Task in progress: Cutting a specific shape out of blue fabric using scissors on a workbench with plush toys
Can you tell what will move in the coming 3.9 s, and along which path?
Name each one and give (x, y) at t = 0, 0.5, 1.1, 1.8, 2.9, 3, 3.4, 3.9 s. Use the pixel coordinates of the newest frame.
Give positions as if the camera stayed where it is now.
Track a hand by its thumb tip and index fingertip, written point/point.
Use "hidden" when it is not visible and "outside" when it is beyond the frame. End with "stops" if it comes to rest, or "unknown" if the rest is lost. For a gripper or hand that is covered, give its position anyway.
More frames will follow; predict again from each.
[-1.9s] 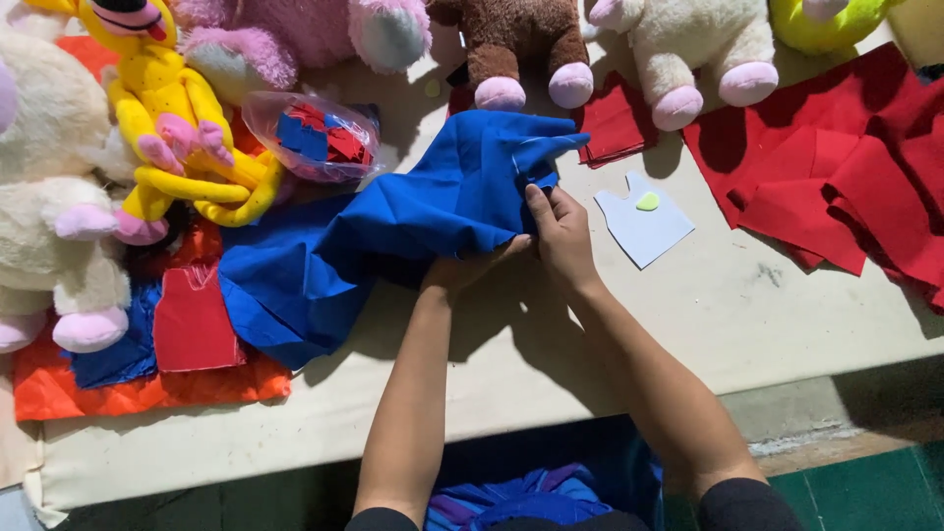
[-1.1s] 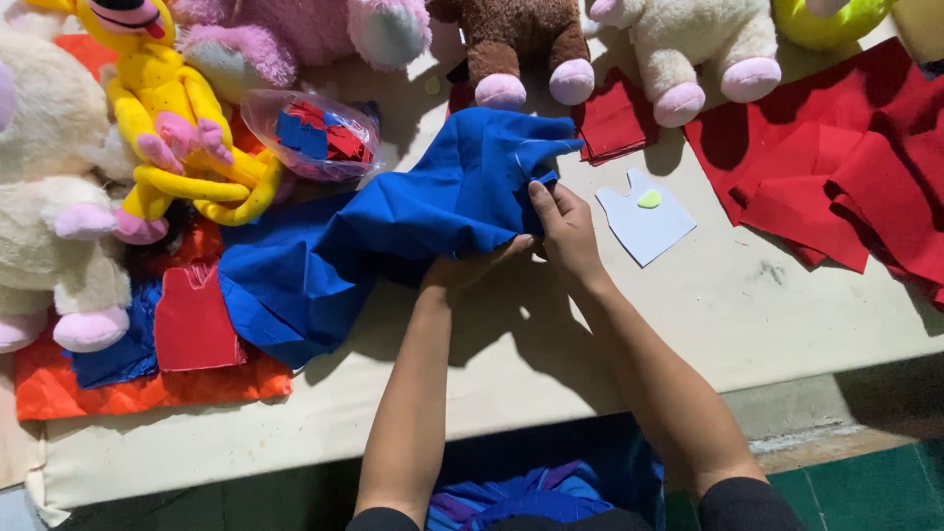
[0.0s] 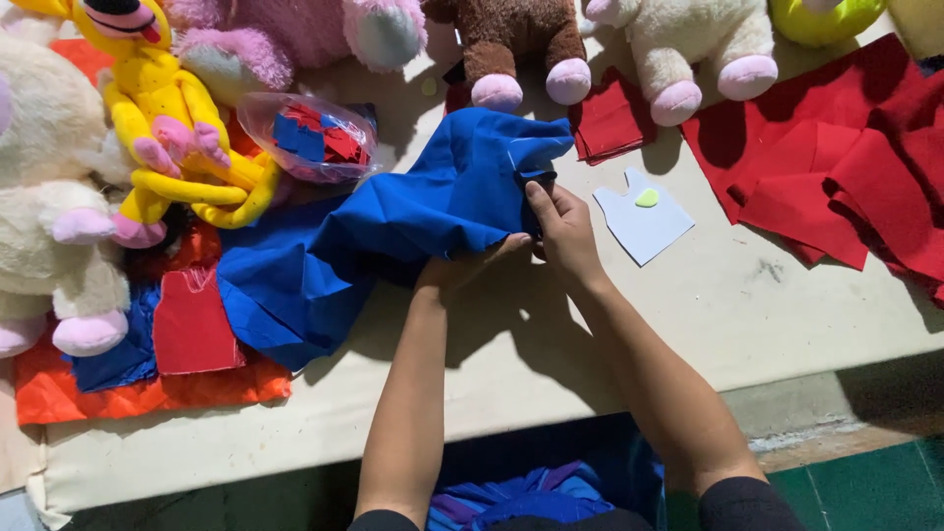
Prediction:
large blue fabric sheet: (383, 230) (385, 231) (385, 233) (385, 235) (362, 215) (362, 215) (360, 217) (366, 224)
small black scissors: (534, 176) (543, 175) (548, 177) (550, 175) (567, 167) (569, 171) (574, 170) (543, 187)
left hand: (449, 225)/(485, 237) (448, 215)/(475, 231) (465, 210)/(474, 225) (492, 214)/(484, 221) (407, 160)/(424, 157) (397, 168)/(426, 153) (406, 177)/(447, 155) (475, 179)/(470, 167)
right hand: (529, 176)/(519, 199) (540, 181)/(530, 204) (540, 181)/(534, 211) (536, 170)/(522, 201) (529, 184)/(540, 161) (537, 180)/(543, 167) (539, 177)/(536, 149) (514, 192)/(513, 154)

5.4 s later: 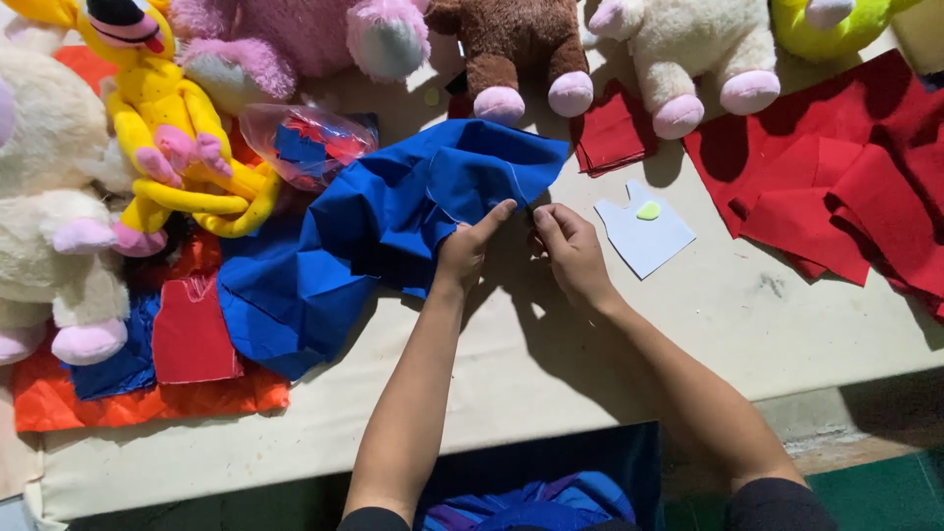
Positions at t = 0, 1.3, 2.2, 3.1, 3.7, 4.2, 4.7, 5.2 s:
small black scissors: (531, 215) (530, 212) (533, 210) (530, 206) (530, 199) (526, 202) (570, 180) (517, 200)
left hand: (525, 185)/(514, 195) (542, 192)/(511, 194) (533, 210)/(503, 183) (529, 218)/(501, 191) (528, 220)/(502, 193) (528, 226)/(499, 189) (410, 186)/(483, 172) (483, 199)/(454, 182)
right hand: (539, 210)/(524, 222) (540, 206)/(525, 224) (543, 206)/(530, 221) (533, 199)/(523, 218) (536, 196)/(525, 211) (530, 193)/(533, 220) (551, 182)/(549, 197) (497, 217)/(499, 203)

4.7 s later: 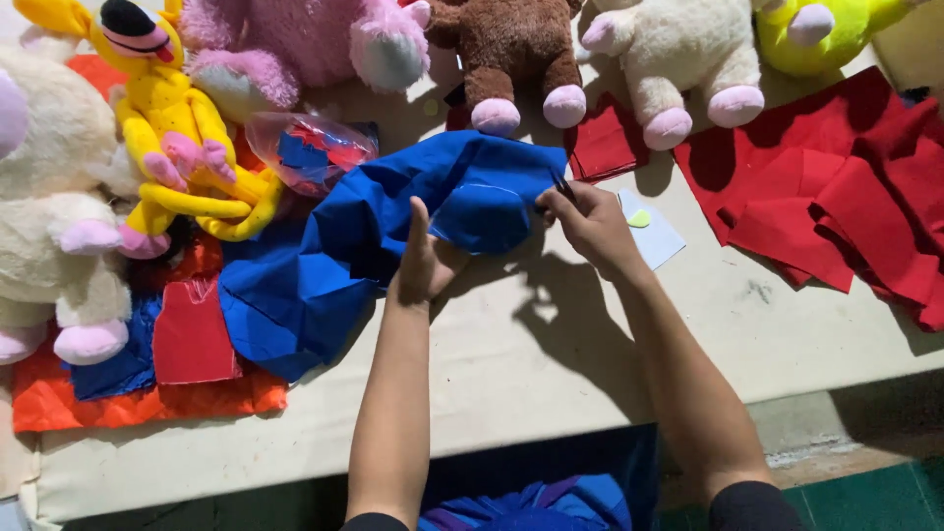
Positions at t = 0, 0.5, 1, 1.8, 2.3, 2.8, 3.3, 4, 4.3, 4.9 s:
small black scissors: (562, 189) (511, 209) (525, 211) (507, 213) (499, 214) (516, 227) (503, 222) (498, 218) stops
left hand: (408, 193)/(478, 180) (478, 206)/(451, 190) (467, 211)/(457, 161) (476, 218)/(481, 200) (489, 225)/(490, 203) (483, 229)/(476, 187) (488, 235)/(475, 182) (494, 234)/(475, 175) (494, 236)/(475, 175) (501, 242)/(481, 175)
right hand: (544, 191)/(542, 205) (492, 224)/(494, 211) (498, 227)/(498, 207) (500, 216)/(493, 209) (503, 220)/(491, 210) (522, 219)/(517, 238) (512, 213)/(508, 241) (509, 209)/(505, 238) stops

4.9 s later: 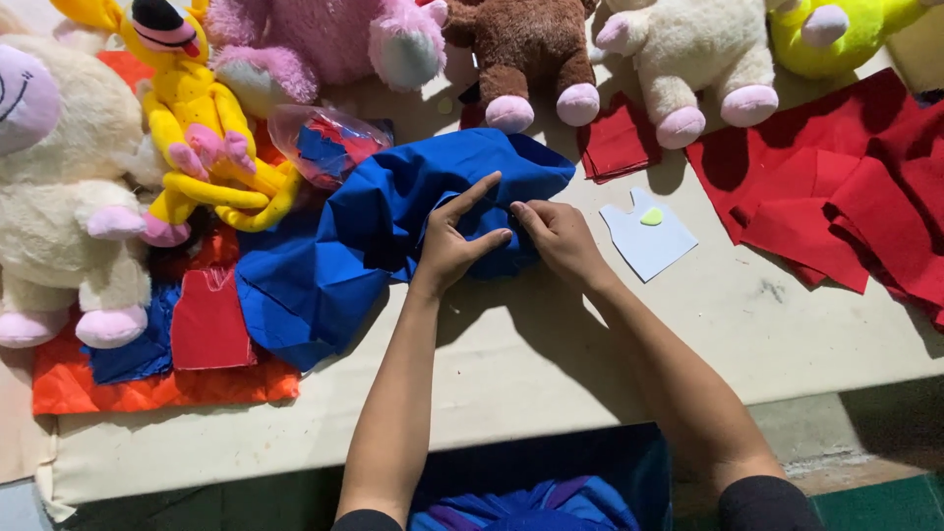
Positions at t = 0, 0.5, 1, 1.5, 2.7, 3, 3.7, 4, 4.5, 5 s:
small black scissors: (509, 209) (504, 205) (497, 204) (494, 205) (495, 208) (499, 210) (548, 206) (557, 195) (558, 194) (549, 193)
vest-shaped blue fabric piece: hidden hidden hidden hidden hidden hidden (510, 246) (532, 256) (504, 215) (507, 217)
left hand: (516, 235)/(498, 168) (514, 234)/(487, 158) (506, 234)/(442, 140) (513, 239)/(450, 142) (513, 247)/(454, 143) (519, 250)/(461, 144) (515, 238)/(496, 168) (521, 251)/(528, 219) (496, 203)/(501, 206) (478, 202)/(495, 211)
right hand: (521, 201)/(519, 234) (519, 199)/(516, 230) (510, 198)/(509, 231) (506, 198)/(508, 229) (507, 204)/(502, 230) (509, 207)/(506, 232) (523, 225)/(529, 219) (531, 212)/(535, 209) (559, 186)/(548, 193) (527, 211)/(541, 217)

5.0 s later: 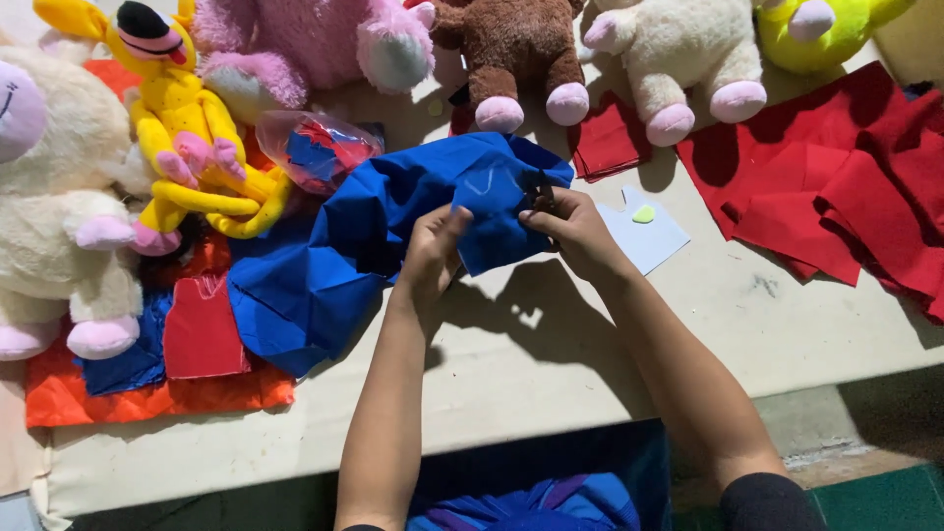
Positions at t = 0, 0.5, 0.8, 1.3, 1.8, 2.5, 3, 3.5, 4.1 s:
small black scissors: (540, 193) (546, 192) (549, 187) (553, 201) (555, 250) (521, 188) (553, 176) (499, 188) (484, 191)
vest-shaped blue fabric piece: (499, 218) (473, 207) (475, 206) (425, 190) (462, 175) (453, 191) (489, 188) (460, 175) (452, 176)
left hand: (468, 204)/(486, 212) (417, 184)/(458, 170) (459, 206)/(458, 193) (409, 205)/(405, 196) (447, 169)/(445, 152) (446, 185)/(444, 175) (499, 199)/(495, 161) (463, 184)/(435, 158) (464, 183)/(426, 159)
right hand: (518, 212)/(532, 218) (523, 206)/(521, 199) (525, 199)/(525, 191) (532, 212)/(530, 138) (552, 269)/(541, 258) (480, 197)/(485, 188) (511, 174)/(516, 173) (519, 179)/(487, 189) (493, 197)/(477, 217)

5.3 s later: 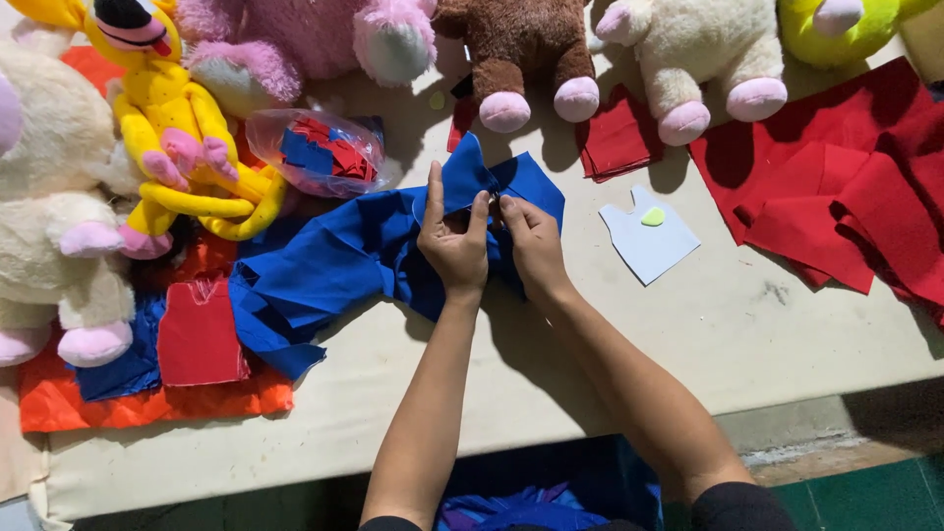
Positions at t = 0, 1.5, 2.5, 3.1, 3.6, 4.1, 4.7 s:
small black scissors: (496, 199) (507, 198) (509, 194) (511, 186) (533, 191) (521, 201) (334, 126)
vest-shaped blue fabric piece: (463, 177) (462, 171) (464, 169) (440, 168) (416, 174) (441, 179) (468, 181)
left hand: (480, 193)/(425, 163) (496, 198)/(438, 161) (500, 199)/(439, 162) (477, 192)/(413, 161) (456, 191)/(413, 162) (455, 189)/(437, 162) (443, 191)/(445, 188)
right hand: (505, 197)/(487, 222) (515, 193)/(494, 207) (518, 193)/(499, 199) (522, 183)/(506, 194) (543, 203)/(544, 183) (518, 207)/(507, 189) (356, 131)/(337, 99)

